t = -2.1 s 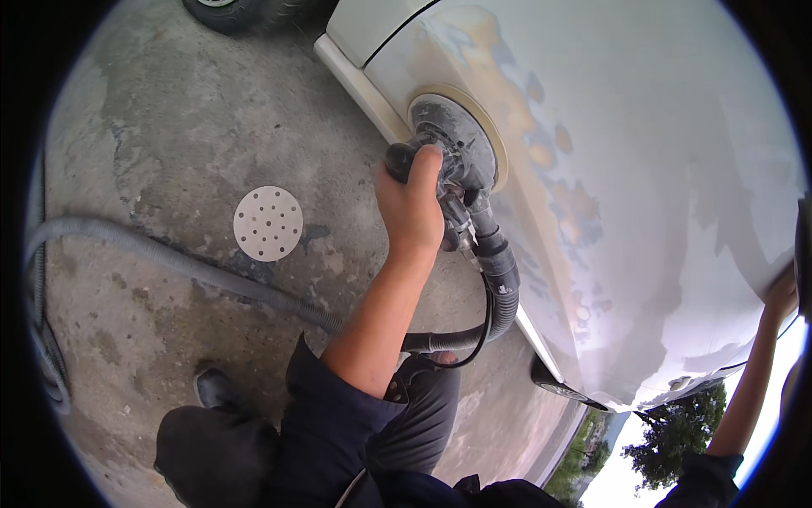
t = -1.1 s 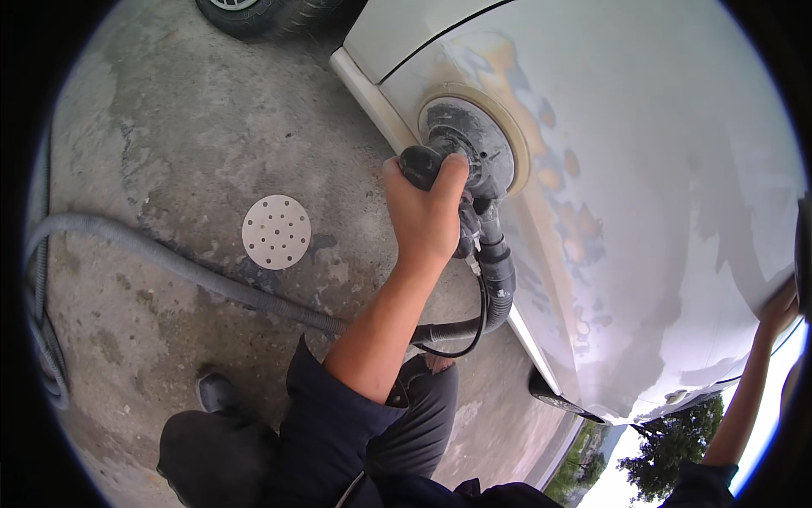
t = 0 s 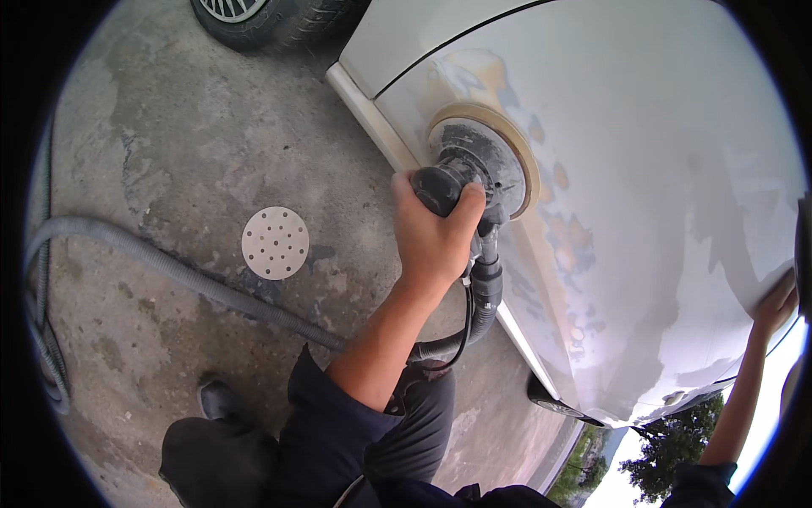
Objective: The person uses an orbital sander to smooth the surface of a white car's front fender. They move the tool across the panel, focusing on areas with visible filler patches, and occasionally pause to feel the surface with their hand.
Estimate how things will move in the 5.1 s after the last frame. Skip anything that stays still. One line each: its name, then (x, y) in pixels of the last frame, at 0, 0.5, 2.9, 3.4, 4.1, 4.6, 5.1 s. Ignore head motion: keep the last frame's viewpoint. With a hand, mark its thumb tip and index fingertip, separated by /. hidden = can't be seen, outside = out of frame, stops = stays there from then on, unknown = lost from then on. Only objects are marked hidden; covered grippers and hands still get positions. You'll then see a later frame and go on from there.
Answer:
orbital sander with grey hose: (472, 173) (466, 164) (282, 183) (279, 194) (208, 95) (218, 116) (258, 162)
left hand: (479, 186)/(441, 179) (471, 172)/(435, 166) (278, 159)/(271, 171) (286, 165)/(280, 181) (216, 59)/(217, 87) (230, 86)/(225, 109) (263, 129)/(256, 155)

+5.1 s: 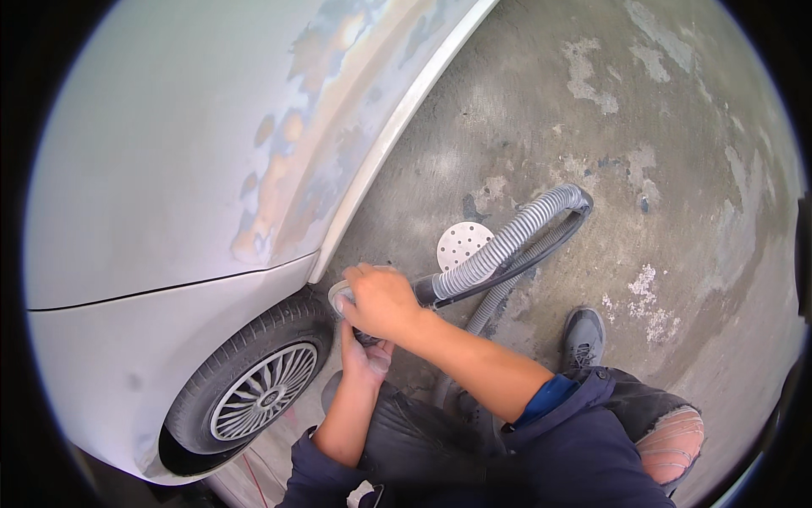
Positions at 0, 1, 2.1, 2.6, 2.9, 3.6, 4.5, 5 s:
orbital sander with grey hose: (363, 312) (496, 121) (343, 160) (382, 110) (352, 124) (331, 160) (385, 88) (353, 117)
left hand: (346, 310)/(368, 304) (139, 382)/(39, 286) unknown
right hand: (346, 299)/(351, 279) (498, 161)/(518, 94) (338, 170)/(391, 140) (357, 132)/(413, 112) (348, 133)/(406, 106) (326, 165)/(386, 129) (363, 98)/(422, 84) (339, 132)/(391, 105)

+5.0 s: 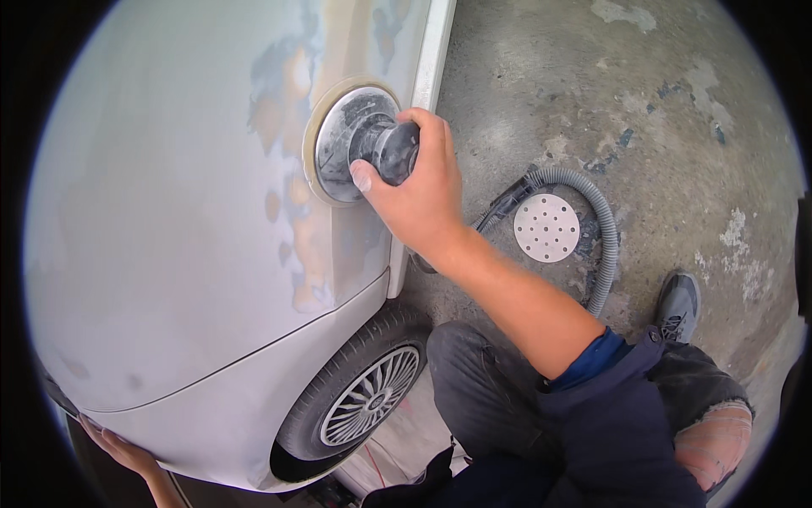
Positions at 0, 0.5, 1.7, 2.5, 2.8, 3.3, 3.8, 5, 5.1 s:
orbital sander with grey hose: (368, 144) (375, 85) (365, 145) (361, 185) (374, 159) (386, 175) (388, 154) (385, 191) (382, 144)
right hand: (360, 166)/(405, 113) (368, 102)/(423, 58) (364, 151)/(403, 102) (360, 198)/(396, 154) (373, 173)/(409, 141) (386, 175)/(415, 149) (390, 164)/(416, 138) (387, 202)/(414, 165) (384, 162)/(414, 127)

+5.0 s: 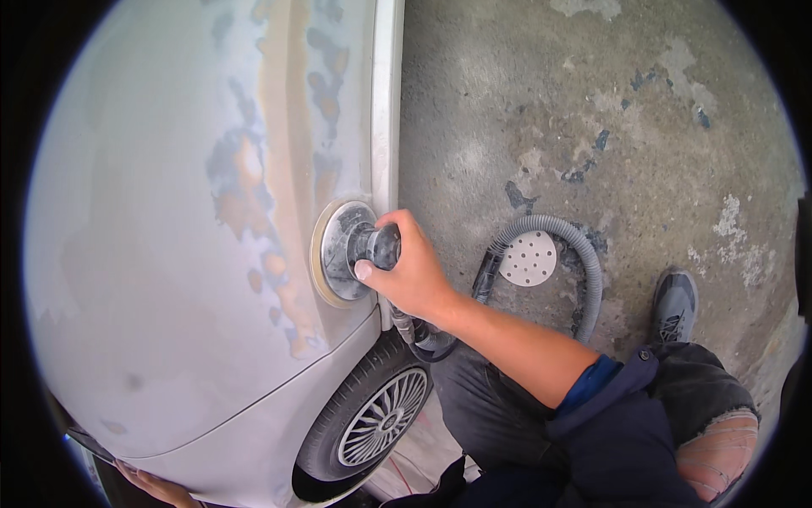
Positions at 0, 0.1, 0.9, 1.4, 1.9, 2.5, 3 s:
orbital sander with grey hose: (358, 249) (347, 206) (340, 201) (341, 213) (339, 229) (353, 224) (332, 157)
right hand: (361, 259)/(381, 219) (352, 223)/(375, 183) (345, 225)/(366, 180) (347, 237)/(365, 188) (346, 249)/(363, 199) (357, 241)/(376, 197) (336, 174)/(365, 128)

